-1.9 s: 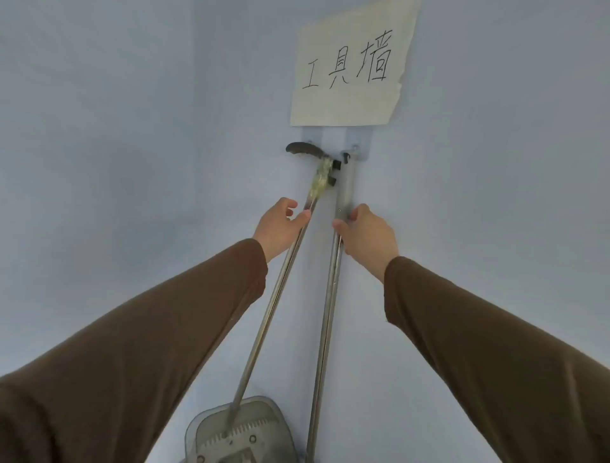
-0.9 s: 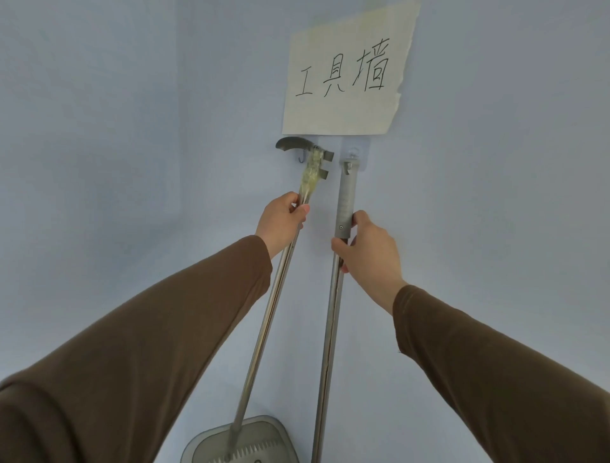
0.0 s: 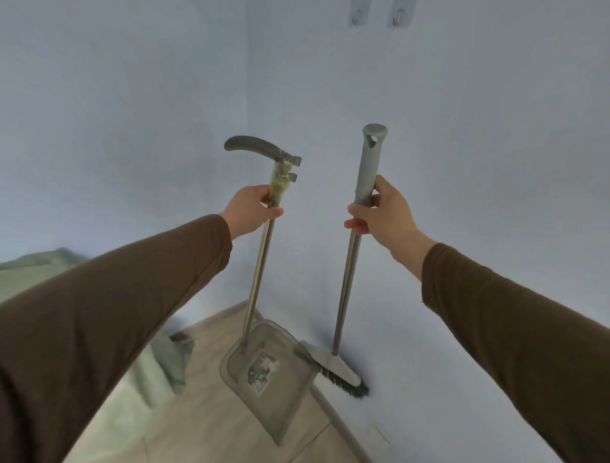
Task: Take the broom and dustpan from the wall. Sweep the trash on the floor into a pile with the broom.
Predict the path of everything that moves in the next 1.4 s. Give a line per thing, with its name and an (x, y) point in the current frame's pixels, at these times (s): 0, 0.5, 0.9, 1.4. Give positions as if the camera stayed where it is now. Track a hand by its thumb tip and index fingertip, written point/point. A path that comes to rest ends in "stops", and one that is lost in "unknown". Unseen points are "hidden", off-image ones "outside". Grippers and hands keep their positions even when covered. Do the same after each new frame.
gray broom with metal pole: (350, 267) (286, 397) outside outside
translucent gray long-handled dustpan: (261, 363) outside outside hidden
left hand: (281, 209)/(276, 209) (174, 374)/(192, 367) outside unknown
right hand: (352, 207)/(358, 194) (305, 301)/(290, 310) outside outside

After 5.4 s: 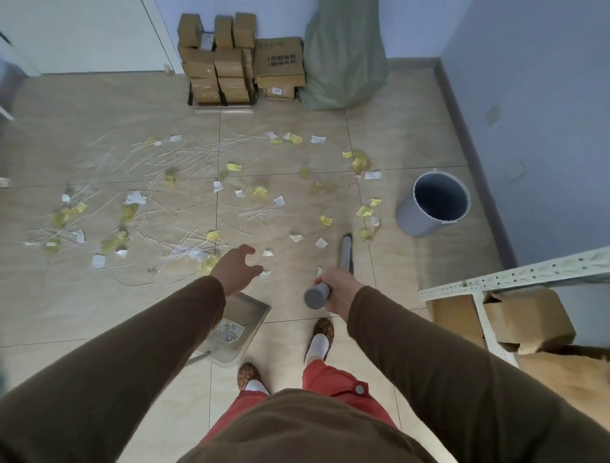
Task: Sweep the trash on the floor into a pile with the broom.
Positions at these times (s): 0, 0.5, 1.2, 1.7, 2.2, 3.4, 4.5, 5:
gray broom with metal pole: (341, 264) (334, 224) (381, 189) (378, 155) (404, 122) (363, 142) (334, 80) (315, 60)
left hand: (261, 267)/(254, 251) (294, 240)/(289, 233) (316, 187)/(313, 186) (320, 163)/(317, 162) (338, 141)/(335, 142) (321, 135)/(318, 137) (282, 106)/(280, 109) (279, 86)/(276, 90)
right hand: (322, 279)/(318, 275) (335, 243)/(335, 242) (371, 200)/(369, 201) (381, 176)/(380, 172) (402, 136)/(395, 139) (367, 153)/(362, 158) (338, 85)/(337, 95) (336, 73)/(328, 72)

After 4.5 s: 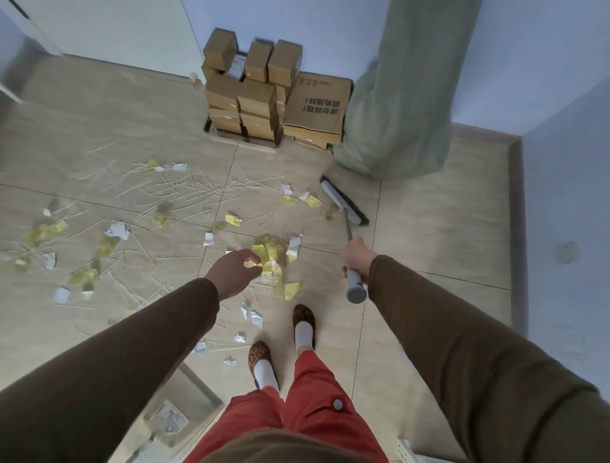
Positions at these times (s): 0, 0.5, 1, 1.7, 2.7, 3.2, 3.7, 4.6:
gray broom with metal pole: (348, 230) (320, 224) (263, 188) (231, 227) (170, 394) outside outside outside
left hand: (259, 268)/(259, 263) (259, 246)/(259, 241) (210, 243)/(211, 238) (146, 267)/(151, 262) (86, 419)/(93, 402) outside outside outside
right hand: (350, 245)/(349, 247) (342, 258)/(335, 244) (266, 210)/(271, 199) (244, 256)/(245, 247) (206, 440)/(205, 408) outside outside outside

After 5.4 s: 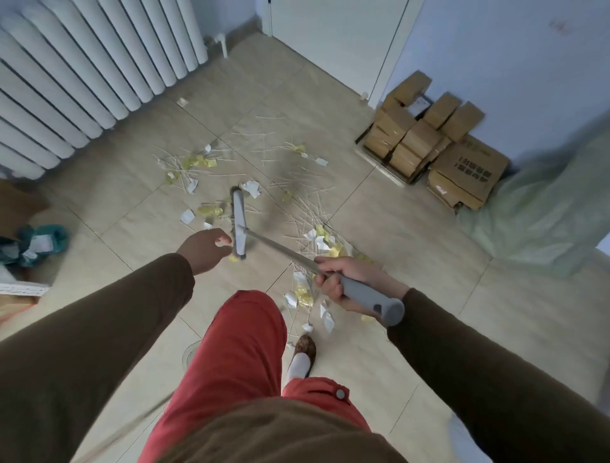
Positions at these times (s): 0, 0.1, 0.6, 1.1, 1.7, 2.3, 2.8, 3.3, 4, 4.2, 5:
gray broom with metal pole: (291, 254) (273, 240) (189, 199) (228, 164) (178, 133) (265, 136) (275, 106) (257, 84) (112, 88) (146, 90) (130, 36)
left hand: (229, 247)/(229, 243) (217, 239)/(216, 234) (172, 189)/(175, 187) (158, 159)/(161, 160) (152, 145)/(155, 147) (190, 119)/(192, 121) (205, 90)/(206, 93) (190, 100)/(191, 102) (96, 108)/(99, 110) (97, 103)/(101, 106) (112, 79)/(118, 81)
right hand: (320, 267)/(318, 260) (297, 252)/(298, 247) (204, 204)/(204, 205) (241, 178)/(243, 176) (194, 143)/(196, 138) (281, 134)/(279, 142) (294, 105)/(291, 109) (271, 92)/(273, 92) (123, 97)/(122, 93) (155, 98)/(155, 97) (140, 48)/(141, 48)

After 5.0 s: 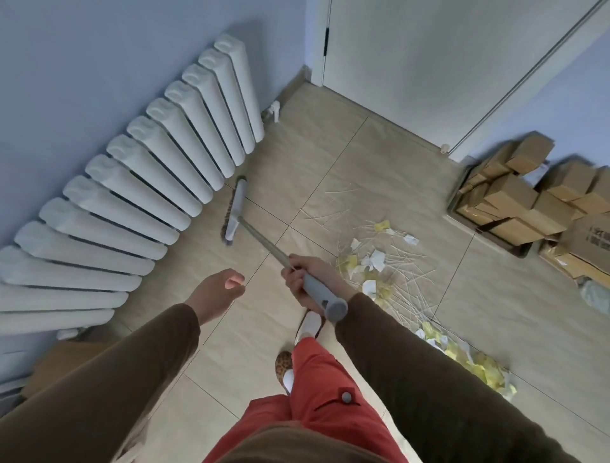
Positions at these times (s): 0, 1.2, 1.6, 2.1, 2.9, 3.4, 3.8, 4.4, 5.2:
gray broom with metal pole: (272, 248) (375, 151) (438, 213) (476, 257) (491, 362) (515, 399) (472, 378) outside (452, 393)
left hand: (241, 289)/(243, 282) (345, 143)/(338, 176) (363, 156)/(357, 171) (397, 188)/(385, 201) (419, 280)/(399, 292) (421, 312)/(411, 316) (449, 360)/(438, 362) (497, 390)/(486, 392) (405, 412)/(400, 412)
right hand: (288, 264)/(290, 264) (385, 166)/(382, 168) (451, 236)/(445, 236) (480, 284)/(477, 275) (506, 390)/(495, 381) (526, 431)/(521, 440) (483, 397)/(476, 392) outside (459, 401)/(465, 406)

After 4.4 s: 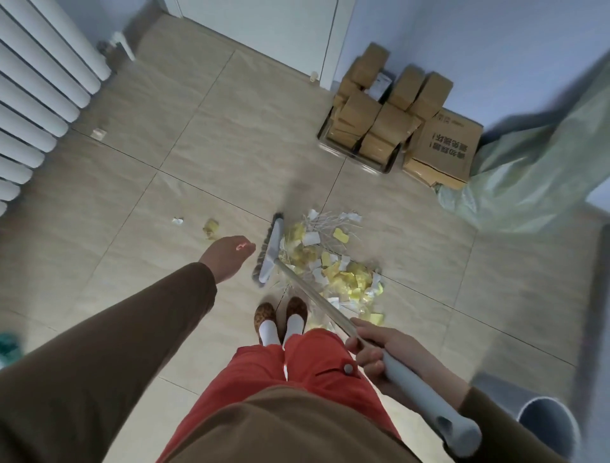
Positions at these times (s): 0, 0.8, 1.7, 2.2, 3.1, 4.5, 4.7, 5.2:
gray broom with metal pole: (324, 305) (215, 256) (258, 295) (269, 310) (374, 221) (373, 313) (408, 346) (495, 421)
left hand: (251, 246)/(252, 253) (188, 287)/(191, 290) (216, 298)/(217, 298) (230, 286)/(232, 289) (290, 281)/(292, 283) (313, 379)/(314, 376) (308, 390)/(309, 387) (347, 430)/(344, 422)
right hand: (354, 333)/(345, 322) (228, 265)/(225, 265) (275, 304)/(271, 308) (291, 335)/(283, 330) (390, 247)/(378, 239) (409, 338)/(388, 324) (472, 370)/(441, 355) outside/(505, 440)

